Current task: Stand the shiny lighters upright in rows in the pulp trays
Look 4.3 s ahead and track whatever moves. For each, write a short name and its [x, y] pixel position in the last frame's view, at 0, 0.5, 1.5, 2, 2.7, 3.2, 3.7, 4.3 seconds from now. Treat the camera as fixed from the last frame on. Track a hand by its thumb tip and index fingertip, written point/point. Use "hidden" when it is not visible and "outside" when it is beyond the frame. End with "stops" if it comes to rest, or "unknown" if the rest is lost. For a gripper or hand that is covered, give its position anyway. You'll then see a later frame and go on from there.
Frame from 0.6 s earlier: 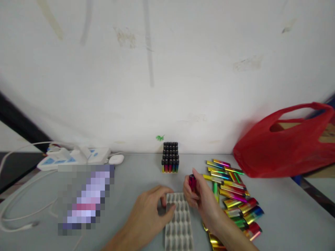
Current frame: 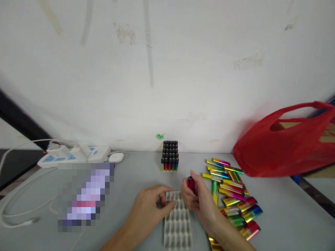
magenta and gold lighter: [191, 183] [191, 186] [188, 186] [190, 183] [189, 187] [187, 183] [174, 189] [171, 191]
right hand: [188, 171]/[192, 195] [187, 173]/[192, 195] [185, 173]/[188, 196] [189, 171]/[189, 194] [184, 178]/[191, 196] [187, 169]/[178, 177] [174, 182]/[171, 180] [168, 190]/[166, 187]

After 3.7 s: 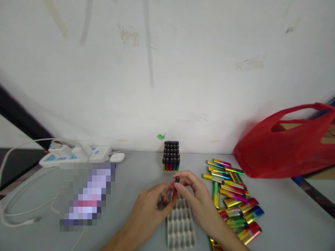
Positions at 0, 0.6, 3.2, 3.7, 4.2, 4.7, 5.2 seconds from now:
red and gold lighter: hidden hidden [215, 220] [215, 220] [215, 220] [204, 210] [199, 180]
left hand: [173, 201]/[174, 195] [174, 200]/[171, 201] [172, 202]/[173, 194] stops
right hand: [175, 183]/[173, 180] [170, 191]/[168, 187] unknown

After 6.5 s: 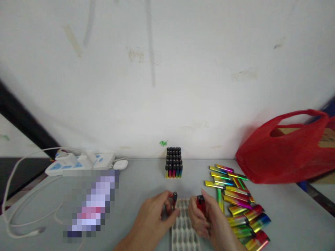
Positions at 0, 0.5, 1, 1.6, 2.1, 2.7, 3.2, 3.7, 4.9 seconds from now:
red and gold lighter: [201, 204] [197, 190] [196, 200] [194, 199] [194, 199] [190, 200] [192, 202] [192, 201] [180, 198]
left hand: [176, 210]/[174, 210] [176, 210]/[173, 211] [177, 209]/[174, 208] [177, 209]/[174, 208] [177, 208]/[175, 208] [177, 209]/[174, 209] [177, 205]/[176, 201] [176, 207]/[174, 204] [178, 209]/[176, 197]
right hand: [200, 189]/[200, 217] [197, 176]/[198, 202] [194, 185]/[197, 211] [190, 188]/[194, 210] [191, 186]/[194, 210] [189, 186]/[187, 210] [188, 188]/[193, 212] [189, 189]/[192, 212] [181, 194]/[176, 190]

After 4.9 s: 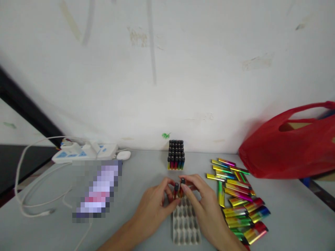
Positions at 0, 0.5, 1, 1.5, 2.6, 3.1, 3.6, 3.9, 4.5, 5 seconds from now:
gold and pink lighter: [216, 178] [216, 178] [213, 176] [211, 174] [197, 174] [198, 175] [198, 175] [200, 173] [202, 170] [203, 179]
left hand: [179, 199]/[177, 187] [178, 200]/[177, 192] [180, 200]/[177, 194] [181, 199]/[177, 195] unknown
right hand: [182, 185]/[178, 181] [180, 189]/[176, 184] [204, 178]/[196, 173] [216, 177]/[213, 176] [198, 174]/[196, 173] [196, 175]/[197, 174] [197, 174]/[197, 173] [199, 172]/[199, 174] [203, 167]/[200, 165] [198, 172]/[194, 175]

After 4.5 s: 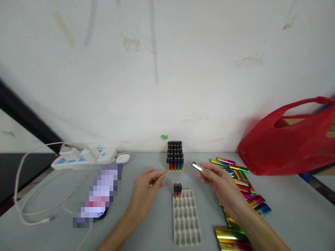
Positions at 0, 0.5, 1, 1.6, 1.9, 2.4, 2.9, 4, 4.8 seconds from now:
gold and pink lighter: [202, 171] [202, 180] [201, 184] stops
left hand: [166, 175]/[168, 178] [168, 183]/[166, 185] [168, 185]/[169, 191] [169, 184]/[172, 191] [170, 184]/[172, 192] [171, 188]/[174, 196] stops
right hand: [202, 168]/[200, 165] [198, 172]/[193, 175] [196, 172]/[198, 182] [199, 171]/[201, 194] [198, 172]/[204, 195] [197, 174]/[203, 195] [195, 177]/[201, 195] [194, 175]/[199, 194] [193, 178]/[201, 195]

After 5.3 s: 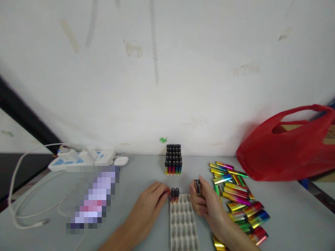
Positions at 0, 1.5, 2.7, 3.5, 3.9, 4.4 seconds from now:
gold and pink lighter: [198, 188] [182, 194] stops
blue and gold lighter: [223, 179] [223, 179] [223, 179] [223, 179] [221, 180] [214, 167]
left hand: [168, 192]/[170, 200] [167, 190]/[165, 202] [161, 183]/[157, 194] [162, 184]/[157, 196] [161, 184]/[157, 195] [159, 186]/[155, 196]
right hand: [196, 175]/[195, 194] [182, 194]/[178, 188] [184, 191]/[179, 194] [216, 176]/[234, 174] [215, 179]/[229, 177] [217, 167]/[211, 165]

